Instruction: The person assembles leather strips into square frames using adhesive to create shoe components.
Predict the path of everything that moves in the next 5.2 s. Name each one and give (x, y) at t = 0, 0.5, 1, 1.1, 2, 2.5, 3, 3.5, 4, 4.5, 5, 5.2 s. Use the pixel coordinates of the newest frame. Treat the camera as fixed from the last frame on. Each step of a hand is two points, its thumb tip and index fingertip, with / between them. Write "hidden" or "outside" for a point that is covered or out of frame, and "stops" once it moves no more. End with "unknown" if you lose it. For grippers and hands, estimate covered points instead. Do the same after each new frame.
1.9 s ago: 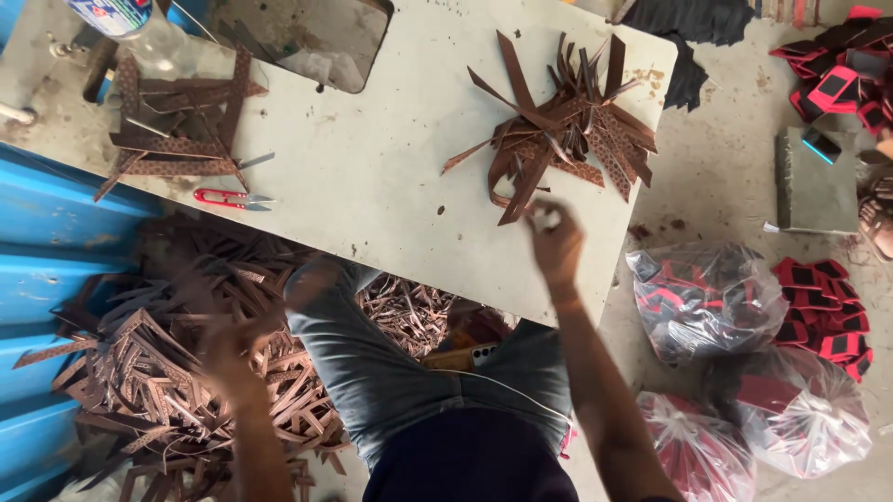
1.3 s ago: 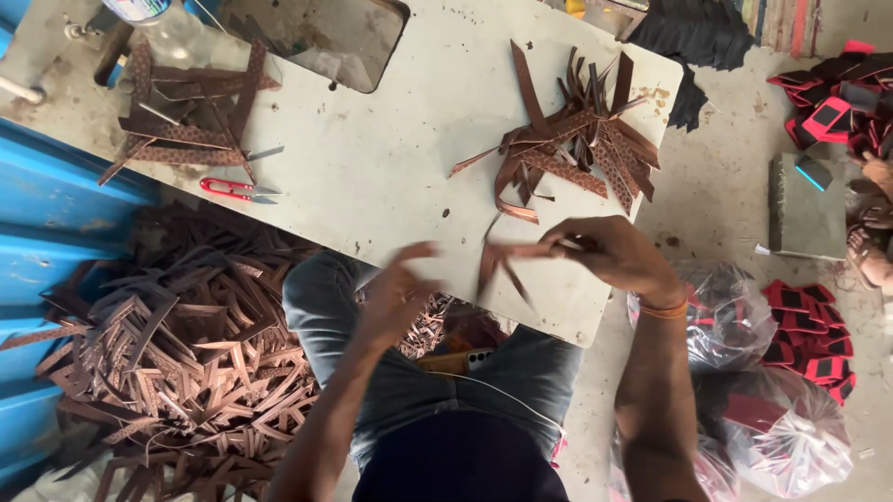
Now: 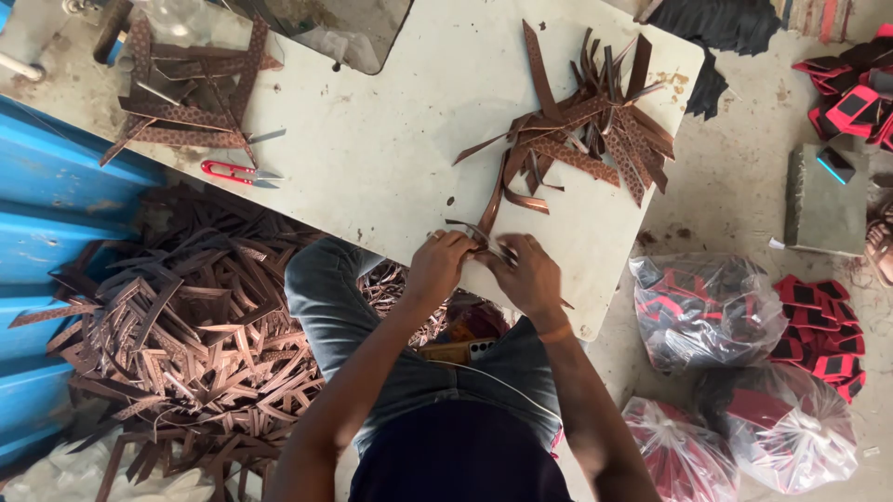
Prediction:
small metal thread snips: (508, 254) (519, 246) (503, 262) (509, 259) (497, 257) (494, 257) (492, 256) (498, 253) (487, 252) stops
right hand: (485, 255)/(500, 241) (501, 240)/(501, 238) (485, 263)/(485, 247) (494, 265)/(500, 244) (495, 262)/(498, 251) (497, 261)/(496, 250) (501, 258)/(496, 250) (501, 254)/(501, 244) (494, 256)/(503, 253) stops

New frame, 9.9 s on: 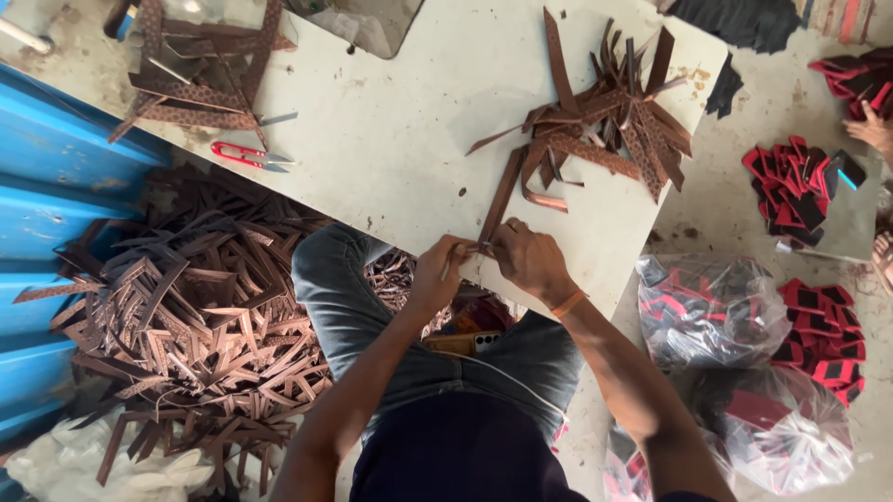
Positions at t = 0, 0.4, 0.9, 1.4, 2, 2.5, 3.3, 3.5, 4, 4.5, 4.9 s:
small metal thread snips: (488, 247) (492, 250) (481, 251) (540, 280) (525, 225) (533, 285) (541, 270) (536, 265) (538, 268) (538, 262) (521, 256)
brown V-shaped leather strap: (487, 237) (489, 239) (487, 239) (525, 267) (312, 268) hidden hidden hidden hidden hidden hidden
curled brown V-shaped leather strap: (543, 142) (543, 142) (543, 142) (543, 142) (543, 142) (480, 252) (507, 248) (513, 232) (503, 243) (499, 242) (507, 238)
left hand: (464, 245)/(469, 245) (465, 244)/(470, 245) (458, 242)/(467, 244) (383, 257)/(398, 261) (302, 277)/(317, 270) (468, 283)/(462, 245) (476, 251)/(483, 220) (514, 256)/(523, 244) (500, 265)/(504, 244) (496, 254)/(497, 247) (506, 261)/(497, 243)
right hand: (492, 250)/(500, 241) (486, 254)/(496, 239) (486, 256)/(495, 247) (514, 289)/(528, 282) (507, 229)/(514, 209) (526, 284)/(521, 273) (520, 271)/(536, 268) (520, 265)/(532, 262) (529, 261)/(529, 254) (523, 252)/(527, 253) (508, 252)/(512, 245)

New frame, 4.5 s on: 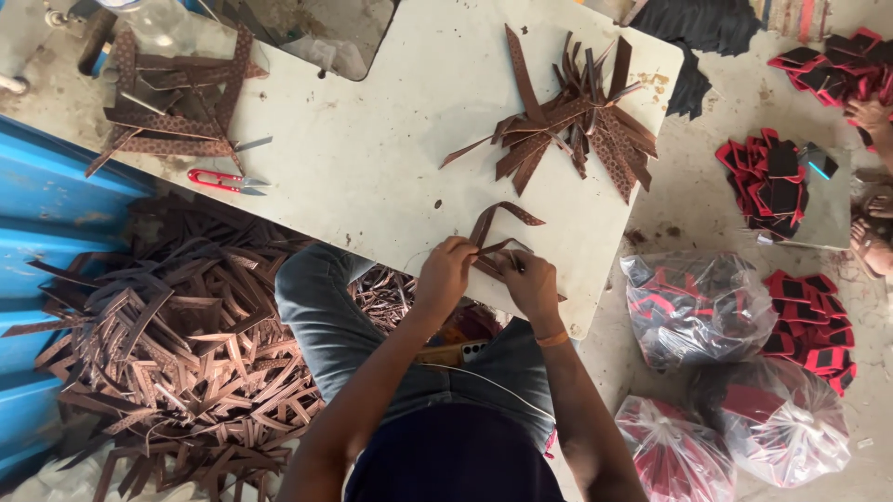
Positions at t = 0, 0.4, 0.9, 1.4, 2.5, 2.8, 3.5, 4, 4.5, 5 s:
small metal thread snips: (515, 262) (497, 258) (508, 268) (501, 259) (506, 256) (500, 253) (498, 259) (500, 260) (494, 253) (491, 254)
right hand: (499, 253)/(504, 255) (483, 254)/(487, 247) (503, 269)/(513, 254) (496, 259)/(510, 260) (503, 259)/(511, 251) (500, 255)/(510, 254) (493, 261)/(512, 259) (499, 261)/(509, 256) stops

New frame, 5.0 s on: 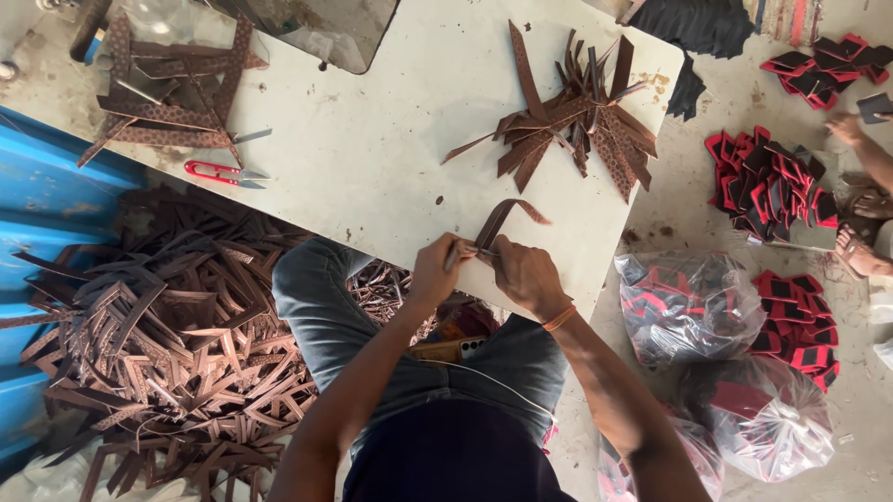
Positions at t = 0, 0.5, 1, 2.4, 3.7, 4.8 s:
small metal thread snips: (487, 252) (487, 255) (510, 252) (546, 222) (504, 245) (527, 259)
brown V-shaped leather strap: (536, 112) (536, 112) (536, 112) (530, 215) (484, 235) (484, 250)
left hand: (465, 250)/(467, 249) (463, 250)/(466, 250) (435, 272)/(438, 278) (524, 228)/(512, 202) (466, 248)/(475, 229) (485, 251)/(482, 246)
right hand: (489, 257)/(501, 252) (481, 255)/(498, 247) (485, 267)/(501, 248) (551, 210)/(539, 193) (481, 253)/(492, 245) (509, 259)/(518, 238)

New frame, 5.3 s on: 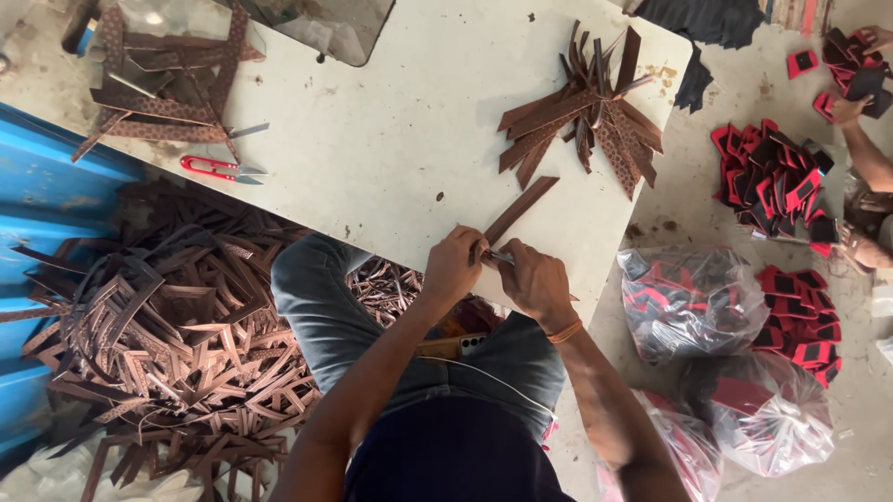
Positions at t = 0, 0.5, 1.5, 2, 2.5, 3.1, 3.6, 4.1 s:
small metal thread snips: (501, 258) (500, 259) (496, 255) (497, 258) (496, 256) (485, 253) stops
left hand: (483, 246)/(483, 245) (484, 245)/(483, 245) (481, 254)/(482, 251) (475, 244)/(478, 243) (469, 239)/(475, 240) (467, 242)/(469, 244) (460, 239)/(463, 245) (459, 239)/(461, 243)
right hand: (496, 259)/(509, 256) (497, 258)/(510, 259) (489, 255)/(500, 250) (489, 260)/(505, 253) (487, 258)/(501, 248) (484, 254)/(500, 251) (490, 252)/(499, 247) (480, 256)/(495, 242)

